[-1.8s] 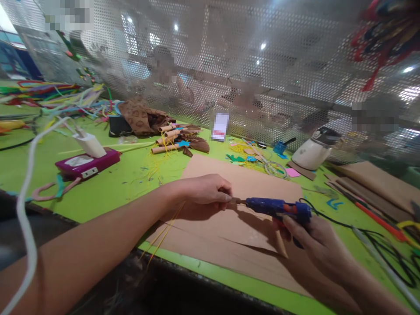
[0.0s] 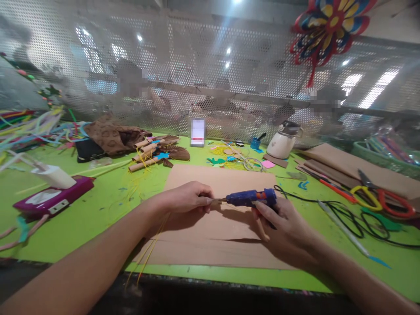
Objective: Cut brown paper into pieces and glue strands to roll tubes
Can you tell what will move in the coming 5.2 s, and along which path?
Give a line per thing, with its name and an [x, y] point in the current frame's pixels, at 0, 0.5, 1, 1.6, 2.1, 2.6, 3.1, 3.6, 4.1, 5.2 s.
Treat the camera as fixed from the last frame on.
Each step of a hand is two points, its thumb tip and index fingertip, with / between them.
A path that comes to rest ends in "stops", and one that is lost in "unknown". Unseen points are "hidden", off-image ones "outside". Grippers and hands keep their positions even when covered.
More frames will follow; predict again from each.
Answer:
right hand: [254, 203]/[257, 216] [255, 202]/[259, 218] [256, 198]/[260, 218] [254, 198]/[258, 218] [255, 196]/[257, 217] [256, 196]/[257, 217] [257, 195]/[256, 213] [253, 207]/[250, 214] stops

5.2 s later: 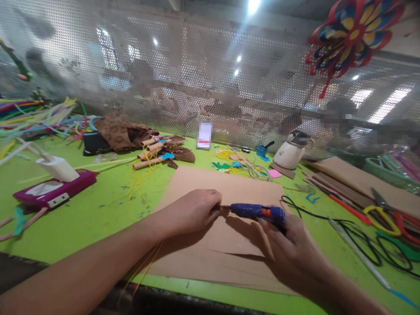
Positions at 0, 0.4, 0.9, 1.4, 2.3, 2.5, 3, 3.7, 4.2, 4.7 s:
blue hot glue gun: [261, 213] [267, 212] [267, 213] [266, 213] [270, 212] [272, 214] [270, 217] stops
dark brown strip with yellow strands: [222, 209] [222, 209] [222, 208] [221, 207] [214, 214] [214, 214] [209, 216] stops
left hand: [223, 210]/[217, 216] [223, 209]/[217, 215] [224, 208]/[217, 215] [223, 209]/[216, 214] [219, 210]/[210, 225] stops
right hand: [262, 222]/[258, 226] [268, 222]/[267, 230] [268, 221]/[269, 232] [267, 220]/[269, 231] [270, 221]/[270, 231] [273, 223]/[272, 231] [270, 226]/[266, 231] [274, 226]/[274, 234] [275, 228]/[272, 231] [272, 226]/[271, 233]

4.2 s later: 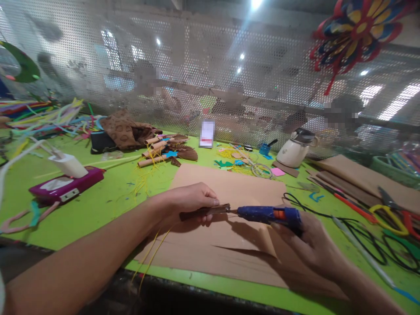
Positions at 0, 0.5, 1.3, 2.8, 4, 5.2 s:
blue hot glue gun: [273, 215] [273, 214] [271, 208] [273, 208] [296, 186] [269, 168]
dark brown strip with yellow strands: [211, 211] [211, 212] [211, 213] [212, 213] [214, 208] [223, 213]
left hand: [224, 208]/[213, 220] [223, 209]/[214, 221] [224, 210]/[216, 222] [224, 210]/[213, 222] [227, 207]/[216, 217] [223, 217]/[223, 217]
right hand: [277, 224]/[274, 227] [274, 222]/[272, 229] [269, 214]/[271, 228] [273, 215]/[278, 230] [294, 193]/[288, 205] [270, 174]/[271, 170]

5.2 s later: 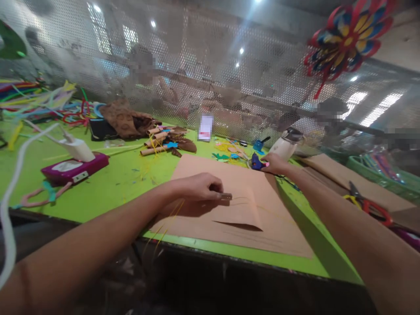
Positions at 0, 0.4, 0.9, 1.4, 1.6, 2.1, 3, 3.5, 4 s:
dark brown strip with yellow strands: [220, 197] [223, 197] [225, 210] [220, 211] [220, 211] [221, 209] [218, 208] hidden hidden
left hand: [220, 200]/[220, 201] [227, 201]/[223, 202] [232, 212]/[222, 212] [225, 212]/[219, 215] [222, 211]/[220, 215] [221, 211]/[221, 216] [214, 207]/[214, 214] [217, 210]/[212, 213] [219, 205]/[210, 211]
right hand: [261, 168]/[262, 165] [256, 214]/[253, 208] [247, 227]/[244, 226] [238, 223]/[241, 235] [238, 222]/[240, 233] [237, 217]/[241, 226] [239, 217]/[238, 221] [239, 215]/[240, 223] [242, 218]/[237, 215]

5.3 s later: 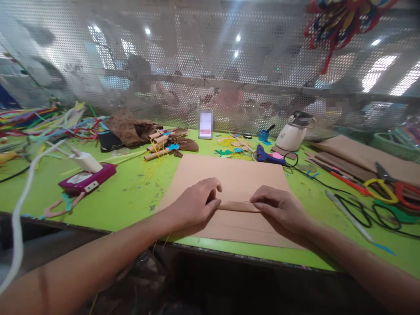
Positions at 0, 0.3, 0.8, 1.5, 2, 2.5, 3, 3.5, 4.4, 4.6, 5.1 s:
left hand: [218, 201]/[220, 198] [220, 203]/[221, 209] [220, 209]/[218, 212] [221, 206]/[217, 210] [221, 205]/[219, 209] [221, 205]/[218, 210] [221, 205]/[219, 209] [221, 205]/[218, 208] [220, 203]/[217, 210] [220, 202]/[217, 210] [220, 201]/[220, 206]
right hand: [256, 204]/[252, 205] [254, 204]/[250, 205] [260, 207]/[255, 206] [262, 205]/[274, 212] [263, 205]/[256, 205] [244, 204]/[235, 197] [238, 206]/[230, 199] [241, 199]/[234, 200] [253, 211]/[255, 219] [250, 210]/[250, 216] [248, 207]/[253, 217]

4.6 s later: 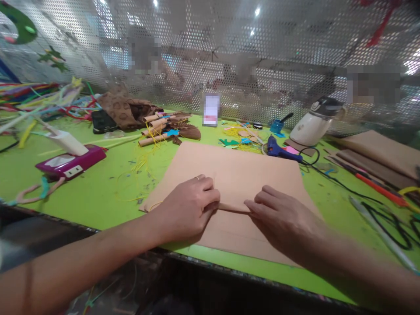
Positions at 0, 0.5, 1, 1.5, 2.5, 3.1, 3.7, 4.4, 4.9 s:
left hand: [219, 203]/[215, 211] [219, 202]/[218, 206] [219, 203]/[219, 208] [221, 208]/[218, 213] [223, 205]/[219, 211] [223, 209]/[221, 204] [223, 201]/[221, 201] [226, 205]/[227, 204] [225, 205]/[225, 205]
right hand: [255, 216]/[254, 223] [254, 213]/[258, 225] [252, 214]/[251, 223] [247, 212]/[244, 217] [247, 212]/[243, 216] [243, 202]/[244, 208] [243, 201]/[238, 206] [246, 198]/[243, 203] [267, 204]/[268, 213]

